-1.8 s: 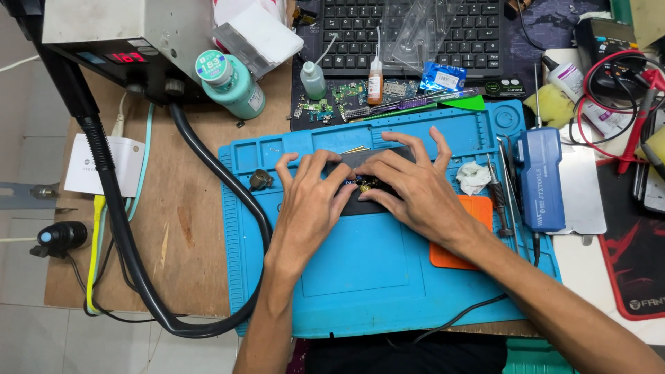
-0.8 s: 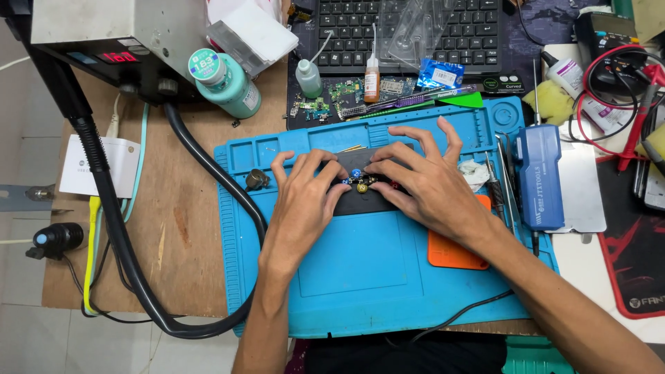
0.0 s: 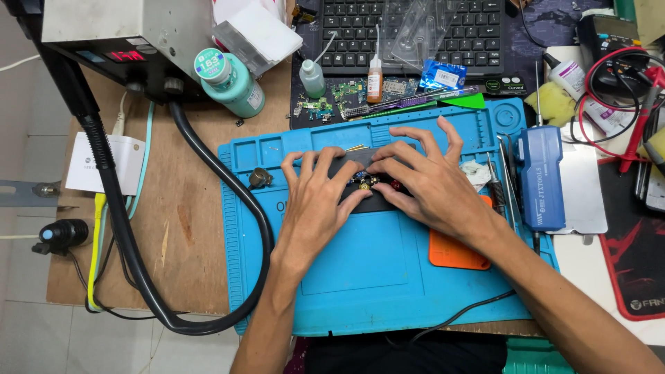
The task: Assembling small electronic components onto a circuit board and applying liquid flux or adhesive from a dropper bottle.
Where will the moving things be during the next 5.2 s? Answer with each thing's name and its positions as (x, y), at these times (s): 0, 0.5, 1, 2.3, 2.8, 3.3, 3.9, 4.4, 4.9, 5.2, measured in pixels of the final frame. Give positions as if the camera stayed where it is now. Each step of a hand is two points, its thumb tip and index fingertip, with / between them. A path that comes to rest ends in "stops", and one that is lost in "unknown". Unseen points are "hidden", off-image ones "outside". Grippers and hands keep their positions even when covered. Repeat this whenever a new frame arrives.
left hand: (366, 192)/(360, 172) (350, 190)/(345, 175) (343, 181)/(345, 179) (368, 193)/(350, 176) (367, 192)/(351, 180) stops

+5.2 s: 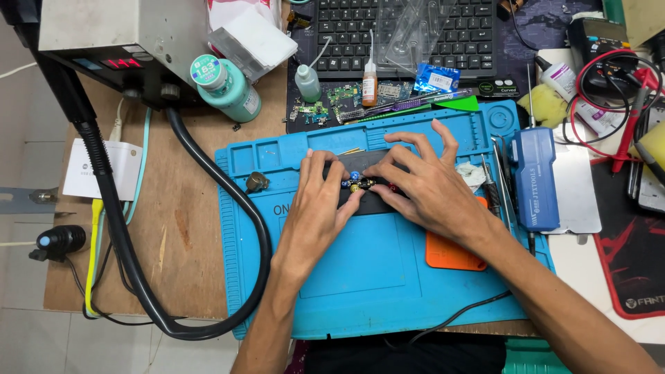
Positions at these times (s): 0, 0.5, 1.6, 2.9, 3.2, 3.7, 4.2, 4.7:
left hand: (360, 196)/(347, 185) (360, 195)/(347, 183) (359, 194)/(345, 190) (365, 191)/(366, 177) (367, 190)/(366, 177) (371, 187)/(368, 175) (372, 187)/(369, 176) (373, 190)/(371, 181)
right hand: (374, 185)/(374, 177) (373, 184)/(375, 176) (372, 183)/(374, 177) (383, 189)/(388, 182) (384, 187)/(388, 181) (385, 185)/(390, 179) (388, 185)/(394, 181) (386, 191)/(393, 184)

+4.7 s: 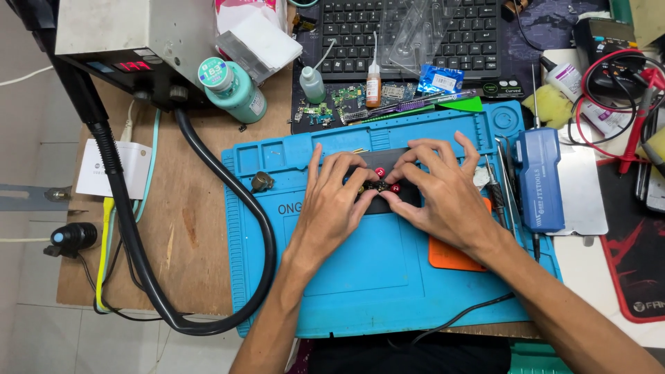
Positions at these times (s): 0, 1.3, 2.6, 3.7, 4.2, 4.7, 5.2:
left hand: (375, 189)/(373, 181) (373, 187)/(372, 177) (374, 185)/(375, 176) (365, 192)/(359, 175) (365, 192)/(360, 175) (364, 192)/(361, 174) (351, 180)/(358, 174)

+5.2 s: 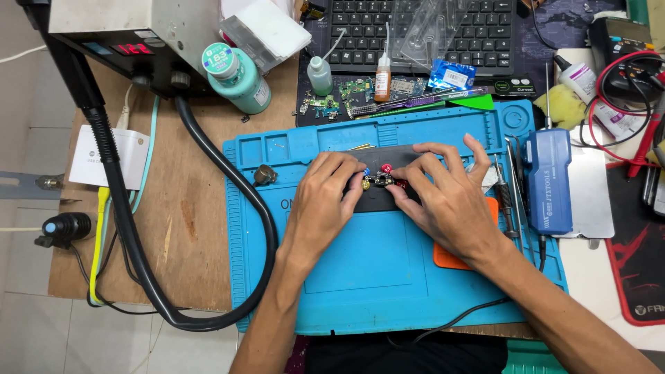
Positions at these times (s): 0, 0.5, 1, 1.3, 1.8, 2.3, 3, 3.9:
small dark circuit board: (380, 180) (381, 180) (381, 180) (375, 181) (373, 179) (373, 179) (372, 181) (367, 175)
left hand: (359, 177)/(366, 171) (362, 177)/(367, 169) (362, 174)/(367, 169) (355, 165)/(363, 159) (350, 166)/(362, 160) (349, 170)/(362, 164) (353, 180)/(360, 178) (354, 189)/(359, 172)
right hand: (398, 182)/(400, 176) (398, 182)/(398, 175) (398, 183)/(398, 176) (392, 184)/(392, 177) (389, 186)/(390, 178) (390, 185)/(390, 178) (389, 185)/(390, 178) (382, 177)/(386, 171)

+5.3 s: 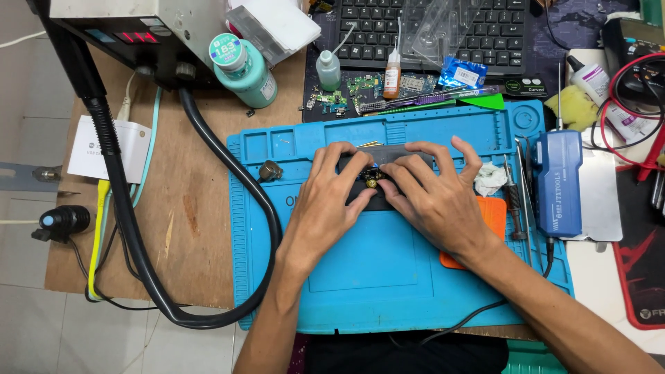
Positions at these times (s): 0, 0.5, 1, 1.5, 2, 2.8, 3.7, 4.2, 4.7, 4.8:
left hand: (370, 193)/(371, 168) (371, 190)/(367, 174) (372, 194)/(369, 178) (373, 196)/(367, 178) (360, 188)/(354, 174) (363, 181)/(361, 175) (370, 191)/(372, 162) (374, 193)/(361, 177) (373, 194)/(356, 181) (373, 194)/(356, 181)

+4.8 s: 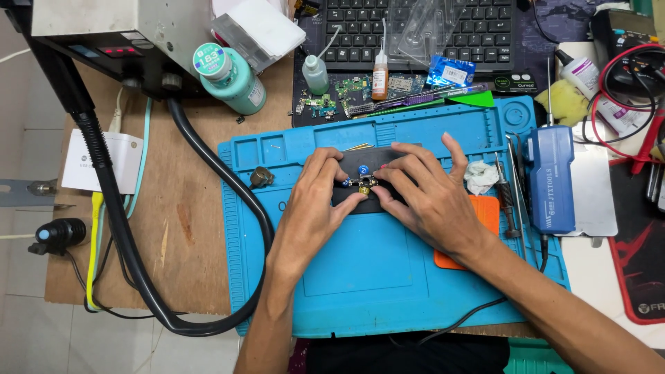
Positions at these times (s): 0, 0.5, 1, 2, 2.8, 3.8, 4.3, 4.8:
left hand: (363, 197)/(345, 184) (366, 196)/(366, 168) stops
right hand: (378, 183)/(380, 176) (377, 183)/(379, 176) (378, 183)/(380, 176) (376, 183)/(379, 176) (389, 187)/(390, 166) (381, 183)/(384, 174) stops

